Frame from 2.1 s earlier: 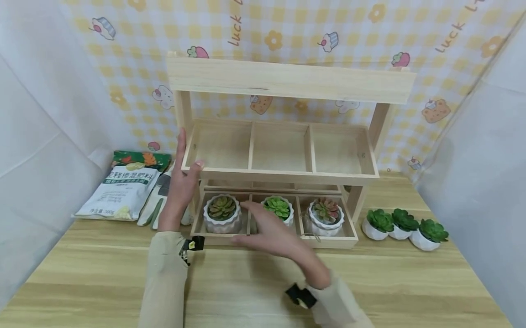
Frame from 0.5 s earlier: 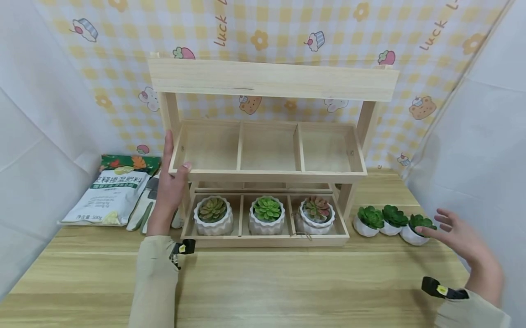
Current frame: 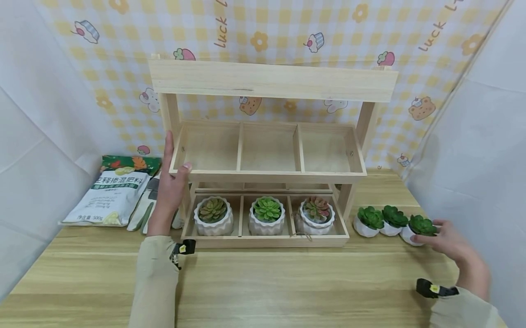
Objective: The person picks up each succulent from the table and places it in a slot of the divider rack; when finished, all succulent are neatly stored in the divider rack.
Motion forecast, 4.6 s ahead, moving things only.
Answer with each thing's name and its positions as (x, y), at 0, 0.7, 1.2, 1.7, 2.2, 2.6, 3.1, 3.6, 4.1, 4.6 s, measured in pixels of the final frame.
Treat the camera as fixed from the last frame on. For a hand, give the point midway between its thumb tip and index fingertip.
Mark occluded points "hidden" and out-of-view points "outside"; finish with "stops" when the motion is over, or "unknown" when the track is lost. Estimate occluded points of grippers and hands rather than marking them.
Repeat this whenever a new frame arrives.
green succulent in white pot: (418, 231) (419, 230) (428, 223) (436, 212) (442, 197) (427, 182) (382, 166) (343, 152) (331, 148) (328, 151)
right hand: (426, 230) (424, 230) (433, 225) (436, 216) (441, 197) (426, 187) (382, 171) (344, 154) (330, 147) (327, 151)

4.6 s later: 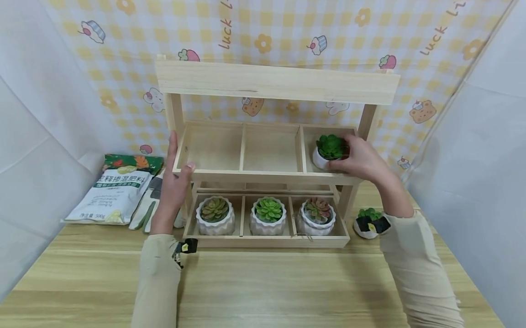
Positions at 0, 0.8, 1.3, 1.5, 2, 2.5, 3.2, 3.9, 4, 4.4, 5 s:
dark green succulent in white pot: (394, 221) (394, 221) (394, 221) (394, 221) (394, 221) (394, 221) (394, 221) (400, 220) (404, 219) (415, 211) (422, 196)
right hand: (329, 152) (352, 151) (412, 193) (404, 197) (408, 204) (397, 219) (393, 224) (399, 221) (404, 220) (414, 212) (420, 196)

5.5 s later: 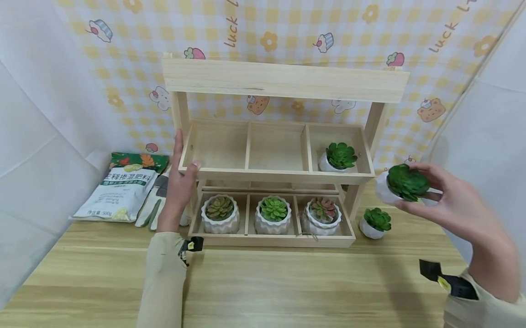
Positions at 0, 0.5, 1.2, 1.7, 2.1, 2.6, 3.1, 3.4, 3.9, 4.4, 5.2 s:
dark green succulent in white pot: (404, 184) (373, 173) (339, 162) (316, 153) (295, 147) (281, 146) (280, 150) (282, 156) stops
right hand: (401, 186) (372, 176) (337, 164) (313, 153) (293, 148) (279, 144) (275, 141) (310, 141) (398, 197) (396, 210) (379, 224)

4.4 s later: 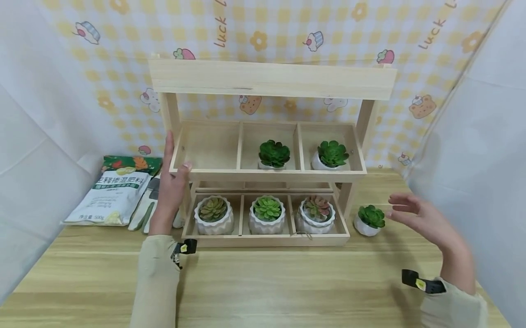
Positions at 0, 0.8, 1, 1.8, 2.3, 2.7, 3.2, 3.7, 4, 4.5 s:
bright green succulent in white pot: (369, 220) (369, 220) (369, 220) (369, 220) (368, 220) (374, 218) (376, 218) (379, 218) (383, 218) (364, 218)
right hand: (389, 206) (372, 221) (370, 223) (369, 222) (368, 222) (374, 220) (378, 219) (380, 219) (384, 219) (366, 220)

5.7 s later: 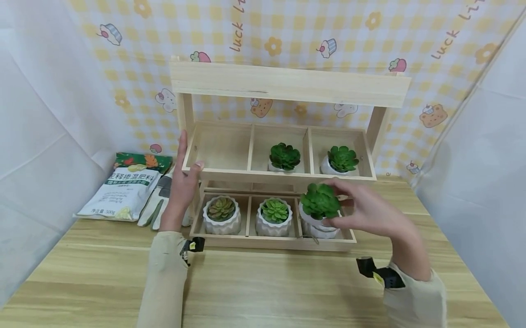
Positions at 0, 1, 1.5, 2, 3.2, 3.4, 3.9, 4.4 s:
bright green succulent in white pot: (319, 205) (271, 174) (248, 157) (232, 143) (220, 138) (220, 147) (221, 154) (221, 154)
right hand: (318, 208) (270, 177) (248, 159) (232, 143) (222, 137) (219, 141) (246, 157) (300, 219)

